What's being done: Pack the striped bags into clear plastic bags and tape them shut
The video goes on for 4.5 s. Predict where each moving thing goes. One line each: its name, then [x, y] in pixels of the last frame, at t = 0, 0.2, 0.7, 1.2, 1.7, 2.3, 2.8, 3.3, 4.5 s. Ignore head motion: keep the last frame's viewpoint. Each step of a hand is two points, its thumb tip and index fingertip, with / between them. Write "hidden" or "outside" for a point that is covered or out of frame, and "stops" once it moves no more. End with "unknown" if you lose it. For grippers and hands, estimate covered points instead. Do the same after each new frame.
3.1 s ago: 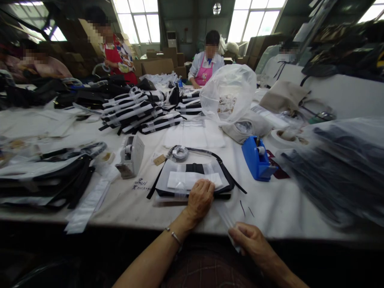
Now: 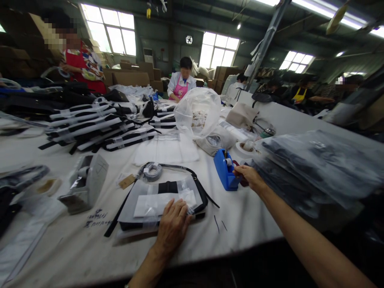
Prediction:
black handbag with white protective wrapping: [163, 202] [163, 202] [163, 202] [163, 202] [163, 202] [163, 205] [162, 202] [197, 195] [166, 213]
clear plastic wrapping strip: [185, 196] [185, 196] [185, 196] [185, 196] [185, 196] hidden hidden [209, 187] [183, 203]
piece of clear tape: [234, 166] [235, 169] [198, 197] [184, 195] hidden hidden hidden hidden hidden
left hand: [188, 214]/[190, 209] [188, 214]/[190, 209] [190, 216]/[190, 208] [190, 215]/[190, 207] [191, 216]/[190, 208] [159, 202]/[160, 194] [103, 190]/[125, 192] [194, 235]/[198, 196] unknown
right hand: [233, 167]/[236, 170] [239, 173]/[242, 178] [200, 195]/[204, 198] [182, 196]/[182, 188] [169, 176]/[168, 170] [164, 189]/[164, 181] [164, 182]/[163, 180] [217, 198]/[216, 199] unknown

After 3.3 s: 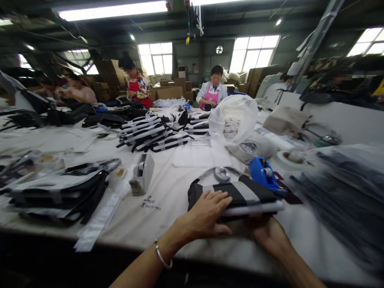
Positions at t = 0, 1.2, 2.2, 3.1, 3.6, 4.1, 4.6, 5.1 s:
black handbag with white protective wrapping: [233, 198] [203, 210] stops
clear plastic wrapping strip: [246, 193] [219, 203] stops
small clear plastic packet: hidden hidden hidden hidden [202, 185] [198, 200] [195, 215] [197, 221]

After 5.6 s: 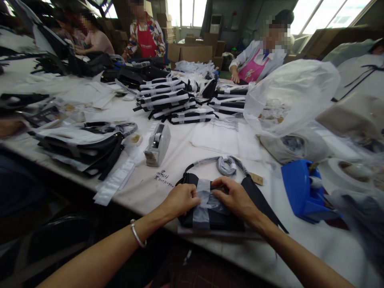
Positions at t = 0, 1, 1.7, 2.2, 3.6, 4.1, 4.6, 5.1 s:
black handbag with white protective wrapping: [221, 206] [225, 203] [242, 178] [214, 196] [214, 201] stops
small clear plastic packet: [210, 200] [207, 191] hidden hidden hidden hidden hidden hidden
left hand: [198, 201]/[194, 201] [178, 207]/[179, 203] [200, 174]/[216, 165] [236, 216]/[240, 212] [233, 211]/[237, 210] [230, 206]/[236, 192] [231, 206]/[239, 198] [235, 208]/[244, 204]
right hand: [215, 192]/[213, 188] [217, 216]/[204, 195] [243, 169]/[239, 160] [241, 225]/[227, 228] [241, 182]/[238, 181] [240, 201]/[230, 200] [248, 203]/[245, 206] [247, 230]/[246, 223]

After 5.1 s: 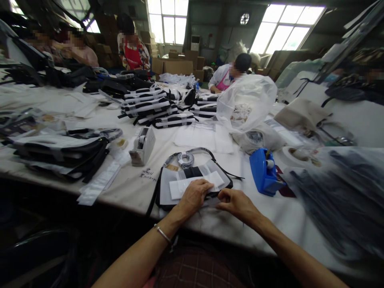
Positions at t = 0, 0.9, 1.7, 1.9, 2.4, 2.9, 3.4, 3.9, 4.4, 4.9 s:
black handbag with white protective wrapping: [194, 186] [194, 186] [194, 186] [194, 186] [194, 186] [194, 186] [190, 184] [189, 147] [200, 189] [202, 195]
small clear plastic packet: hidden hidden hidden hidden hidden hidden hidden hidden [185, 170] [186, 181]
left hand: [209, 190]/[215, 186] [209, 197]/[214, 198] [214, 197]/[217, 191] [213, 196]/[217, 190] [212, 198]/[216, 193] [214, 203]/[216, 188] [214, 187]/[215, 179] [197, 137]/[191, 126] [179, 171]/[179, 169] [183, 193]/[186, 189]
right hand: [219, 205]/[218, 201] [211, 180]/[215, 184] [212, 166]/[210, 162] [194, 164]/[193, 155] [201, 140]/[197, 143] [233, 202]/[234, 210] [228, 185]/[227, 187] [243, 167]/[239, 165] [236, 164]/[233, 160] [197, 187]/[192, 177]

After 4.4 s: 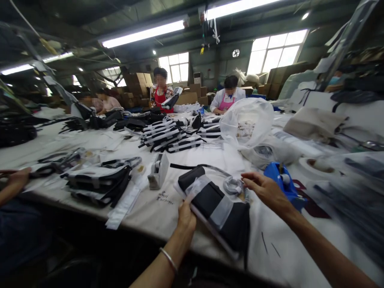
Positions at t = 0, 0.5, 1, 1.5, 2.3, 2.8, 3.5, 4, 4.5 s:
black handbag with white protective wrapping: [214, 210] [214, 213] [213, 209] [208, 191] stops
clear plastic wrapping strip: [221, 212] [222, 212] [224, 212] [222, 192] stops
small clear plastic packet: [195, 189] [196, 204] [192, 209] [198, 213] stops
left hand: [191, 191]/[191, 189] [197, 214]/[200, 211] [184, 196]/[181, 191] [187, 181]/[185, 183] [200, 158]/[200, 160] [203, 165]/[203, 165] [204, 167]/[204, 163] [202, 156]/[201, 157] [209, 163]/[208, 158]
right hand: [242, 180]/[240, 177] [207, 204]/[202, 195] [241, 204]/[245, 196] [251, 171]/[249, 173] [210, 163]/[209, 165] [209, 164]/[200, 164] [206, 159]/[212, 161] [207, 161]/[208, 159] [210, 163]/[213, 164]

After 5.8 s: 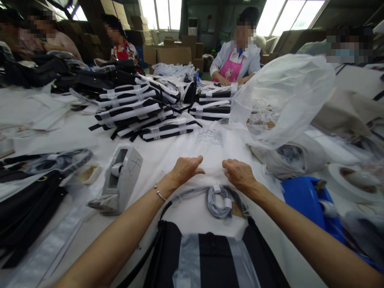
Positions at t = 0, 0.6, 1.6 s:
large translucent plastic bag: [215, 156] [218, 157] [225, 162]
left hand: [202, 170]/[198, 163] [184, 156]/[183, 155] [204, 182]/[199, 181]
right hand: [228, 170]/[226, 169] [262, 172]/[268, 169] [239, 206]/[235, 207]

